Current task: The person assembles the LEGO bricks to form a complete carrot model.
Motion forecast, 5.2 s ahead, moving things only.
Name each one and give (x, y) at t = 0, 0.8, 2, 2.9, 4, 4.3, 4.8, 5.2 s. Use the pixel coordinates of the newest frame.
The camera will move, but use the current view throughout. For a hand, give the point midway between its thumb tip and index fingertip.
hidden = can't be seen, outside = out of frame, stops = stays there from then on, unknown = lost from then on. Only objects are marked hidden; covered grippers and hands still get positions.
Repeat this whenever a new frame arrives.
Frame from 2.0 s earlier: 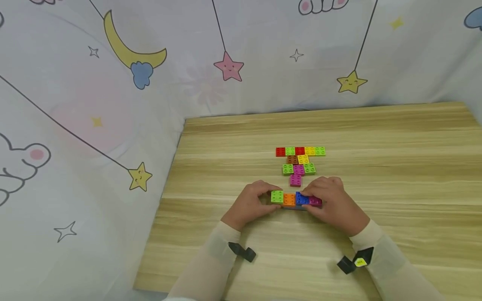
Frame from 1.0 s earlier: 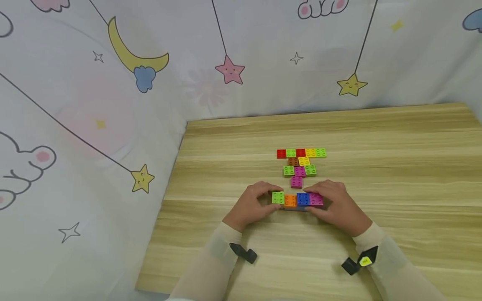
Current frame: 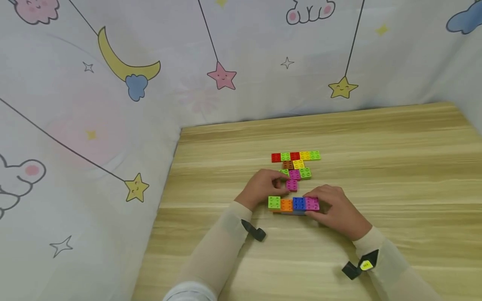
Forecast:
pink LEGO brick: (291, 185) (281, 185) (286, 204) (286, 204) (286, 203) (282, 198) stops
left hand: (285, 185) (275, 185) (282, 203) (284, 205) (284, 203) (281, 200) stops
right hand: (299, 206) (298, 206) (297, 206) (297, 206) (308, 179) (304, 171) stops

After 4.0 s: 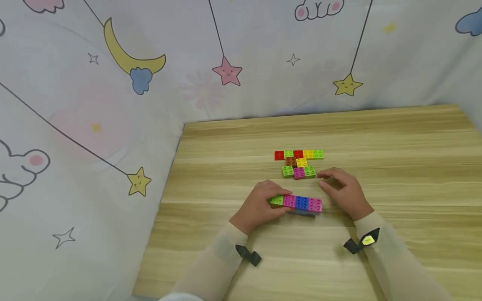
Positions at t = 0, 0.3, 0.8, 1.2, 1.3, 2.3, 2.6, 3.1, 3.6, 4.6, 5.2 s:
multicolored LEGO assembly: (296, 205) (292, 199) stops
pink LEGO brick: (289, 201) (286, 196) stops
lime green LEGO brick: (310, 171) (310, 171) (310, 171) (314, 171) (312, 178) (304, 191) stops
left hand: (287, 201) (283, 198) (282, 196) (281, 196) (281, 196) (282, 196) (282, 196) (282, 195) (281, 195) (281, 196) (270, 179)
right hand: (312, 178) (307, 169) (304, 172) (306, 172) (305, 179) (299, 194) (299, 193) (299, 194) (296, 195) (296, 198) (298, 193)

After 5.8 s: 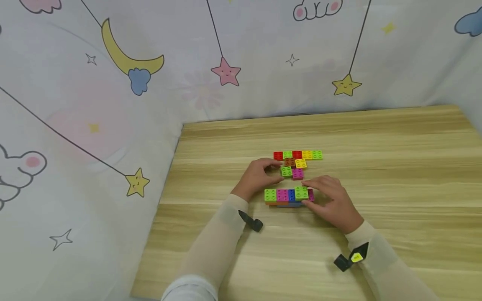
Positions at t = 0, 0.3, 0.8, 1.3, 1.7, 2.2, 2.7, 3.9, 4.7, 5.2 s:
lime green LEGO brick: (286, 171) (286, 171) (285, 172) (281, 178) (286, 191) (288, 193) (289, 193) (289, 193) (293, 192) (297, 194)
left hand: (279, 171) (280, 172) (280, 173) (275, 179) (281, 192) (284, 194) (284, 194) (284, 195) (275, 173) (289, 173)

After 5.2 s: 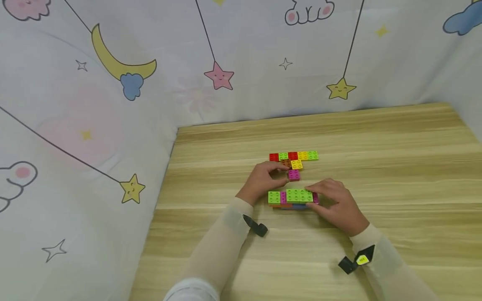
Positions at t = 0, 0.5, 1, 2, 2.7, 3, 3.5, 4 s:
magenta LEGO brick: (294, 175) (294, 174) (285, 174) (278, 196) (279, 197) stops
left hand: (285, 175) (287, 176) (277, 174) (272, 198) (274, 201) stops

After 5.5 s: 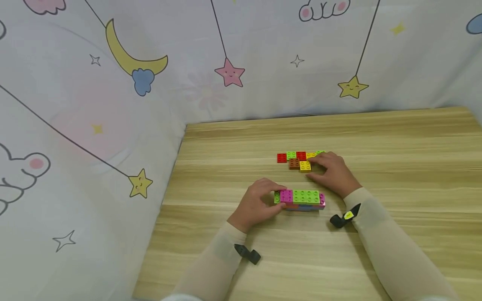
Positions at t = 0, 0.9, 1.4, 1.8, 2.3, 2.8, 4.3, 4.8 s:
yellow LEGO brick: (305, 166) (314, 178) (308, 191) stops
right hand: (302, 168) (310, 179) (303, 195) stops

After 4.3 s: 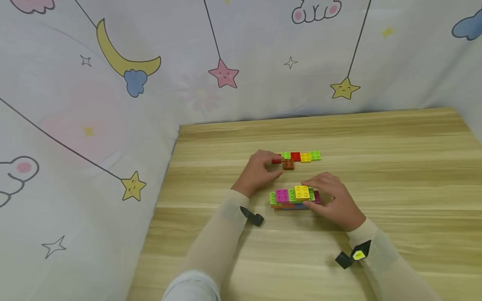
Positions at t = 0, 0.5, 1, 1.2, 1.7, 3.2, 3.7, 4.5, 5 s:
brown LEGO brick: (288, 165) (288, 165) (288, 165) (286, 163) (282, 180) (289, 195) (289, 195) stops
left hand: (279, 165) (282, 164) (284, 165) (282, 163) (277, 180) (284, 198) (284, 198) (287, 196) (282, 194)
right hand: (297, 194) (296, 195) (295, 197) (295, 196) (296, 196) (296, 197) (297, 196) (299, 195) (315, 171)

